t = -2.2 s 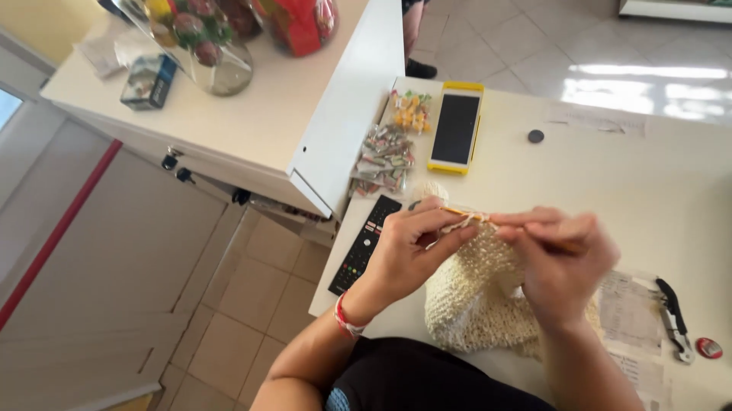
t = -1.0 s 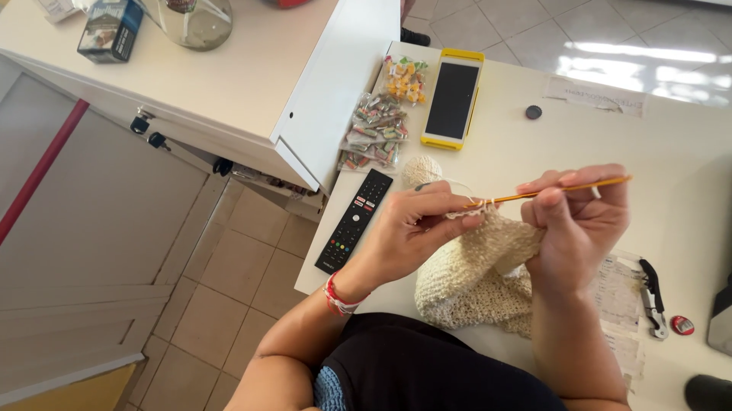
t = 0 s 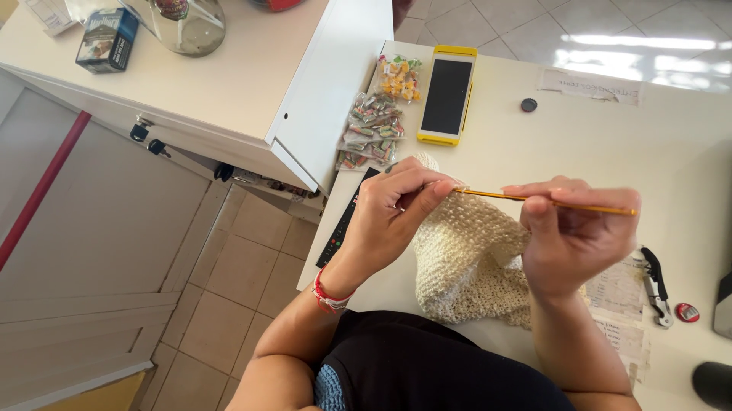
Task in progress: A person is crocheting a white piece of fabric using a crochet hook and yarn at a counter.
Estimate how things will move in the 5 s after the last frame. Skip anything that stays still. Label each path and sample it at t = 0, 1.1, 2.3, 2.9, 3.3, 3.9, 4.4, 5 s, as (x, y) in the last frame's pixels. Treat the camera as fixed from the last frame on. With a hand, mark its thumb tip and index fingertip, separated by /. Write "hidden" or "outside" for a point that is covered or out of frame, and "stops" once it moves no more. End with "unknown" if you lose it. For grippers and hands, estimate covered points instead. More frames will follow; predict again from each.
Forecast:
gold crochet hook: (544, 202) (538, 236) (552, 199) (549, 210) (491, 222) (574, 187) (565, 185) (562, 248)
cream-white crocheted fabric: (472, 260) (475, 268) (478, 267) (479, 269) (471, 281) (485, 279) (487, 270) (477, 273)
left hand: (446, 189)/(455, 186) (450, 188)/(463, 185) (464, 209)/(466, 204) (466, 205)/(480, 183) (469, 209)/(483, 192) (479, 240)/(481, 237) (467, 217)/(470, 211) (453, 202)/(465, 200)
right hand: (540, 202)/(560, 200) (524, 229)/(554, 236) (546, 193)/(566, 198) (551, 212)/(565, 211) (493, 230)/(508, 230) (586, 178)/(586, 184) (583, 173)/(584, 186) (554, 245)/(582, 244)

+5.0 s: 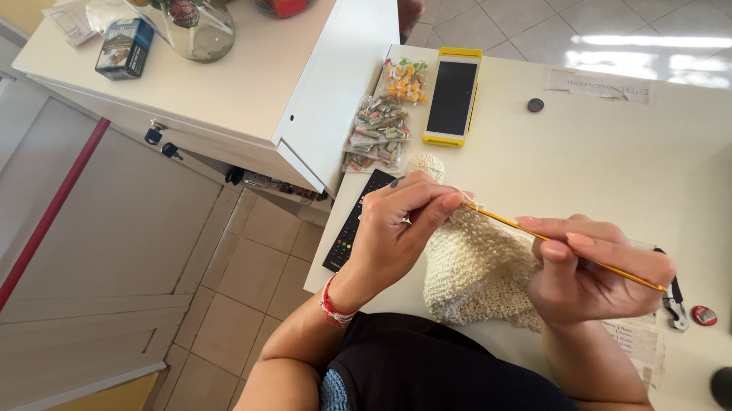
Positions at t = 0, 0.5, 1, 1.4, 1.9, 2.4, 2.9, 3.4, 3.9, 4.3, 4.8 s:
gold crochet hook: (565, 247) (497, 232) (568, 182) (558, 201) (546, 195) (551, 168) (527, 186) (493, 209) (510, 209) (492, 217) (448, 204)
cream-white crocheted fabric: (479, 272) (466, 273) (487, 269) (484, 267) (485, 271) (487, 268) (481, 269) (502, 286) (508, 283) (484, 289) (457, 282)
left hand: (454, 201)/(467, 199) (459, 206)/(464, 202) (468, 216)/(475, 206) (466, 193)/(477, 172) (478, 218)/(489, 204) (467, 212)/(478, 210) (449, 176)/(461, 194) (422, 204)/(439, 217) (447, 197)/(458, 212) (425, 212)/(440, 221) (387, 207)/(406, 221)
right hand: (557, 243)/(585, 242) (486, 234)/(503, 239) (584, 174)/(581, 183) (567, 194)/(558, 197) (558, 195)/(564, 199) (571, 152)/(567, 169) (528, 185)/(545, 200) outside outside outside (525, 176)/(483, 126)

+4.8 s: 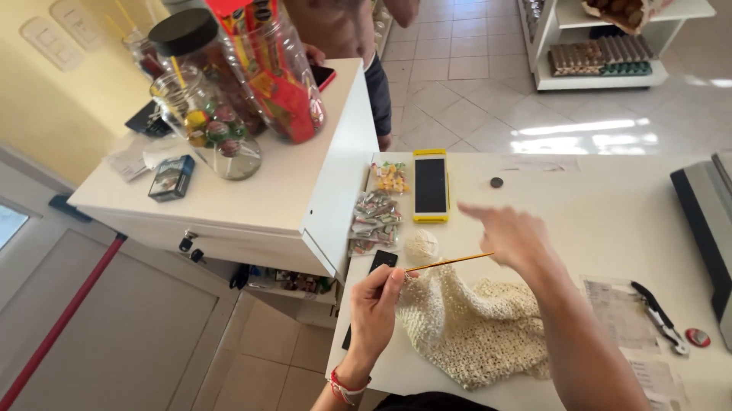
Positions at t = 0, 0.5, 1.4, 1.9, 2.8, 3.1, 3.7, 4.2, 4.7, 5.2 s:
gold crochet hook: (448, 261) (468, 257) (467, 226) (475, 225) (469, 244) (494, 223) (468, 259) (502, 225) (499, 227) (520, 245)
cream-white crocheted fabric: (471, 326) (475, 331) (465, 307) (466, 305) (462, 305) (464, 298) (458, 303) (469, 308) stops
left hand: (400, 271)/(417, 282) (421, 267)/(432, 280) (432, 246)/(426, 242) (434, 254)/(425, 240) (439, 248)/(440, 249) (437, 249)/(442, 240) (443, 239)/(441, 239) (454, 274)/(456, 280) (454, 265)/(457, 268) (452, 259)/(450, 258)
right hand: (502, 233)/(460, 202) (434, 293)/(416, 253) (460, 221)/(466, 220) (463, 224)/(479, 219) (455, 245)/(465, 241) (490, 216)/(506, 212) (451, 254)/(463, 264) (501, 224)/(507, 214) (498, 223)/(506, 223) (501, 243)/(526, 242)

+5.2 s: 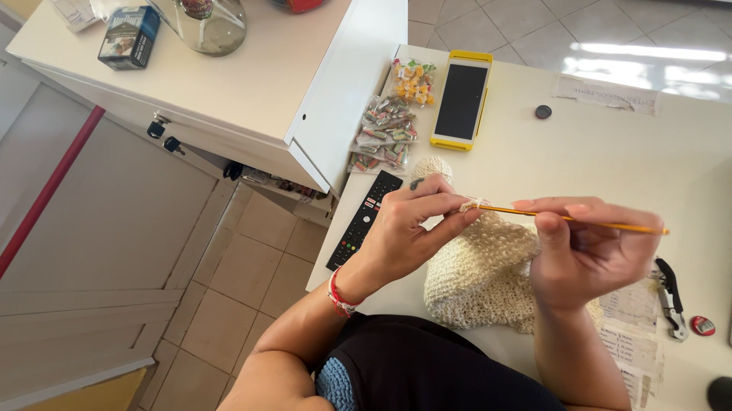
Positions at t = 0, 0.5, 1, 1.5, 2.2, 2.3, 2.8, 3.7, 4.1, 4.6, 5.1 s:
gold crochet hook: (572, 219) (559, 254) (537, 260) (497, 249) (576, 197) (548, 197) (511, 230) (547, 190) (510, 245) (558, 198) (548, 191)
cream-white crocheted fabric: (482, 274) (475, 276) (470, 275) (464, 277) (482, 274) (481, 272) (473, 278) (487, 279) (473, 278) (483, 281) (484, 281)
left hand: (474, 216)/(472, 212) (471, 214)/(477, 200) (466, 213)/(474, 200) (467, 204)/(462, 206) (473, 221)/(482, 210) (473, 221)/(475, 213) (476, 209)/(483, 196) (485, 238)/(494, 225) (475, 204)/(475, 200) (483, 243)/(506, 229) (473, 243)/(494, 244)
right hand: (548, 212)/(581, 216) (544, 244)/(579, 253) (518, 250)/(556, 265) (479, 233)/(493, 251) (573, 195)/(586, 190) (552, 196)/(567, 195) (507, 222)/(513, 228) (557, 184)/(564, 179) (502, 239)/(524, 251) (566, 197)/(573, 185) (562, 179)/(568, 172)

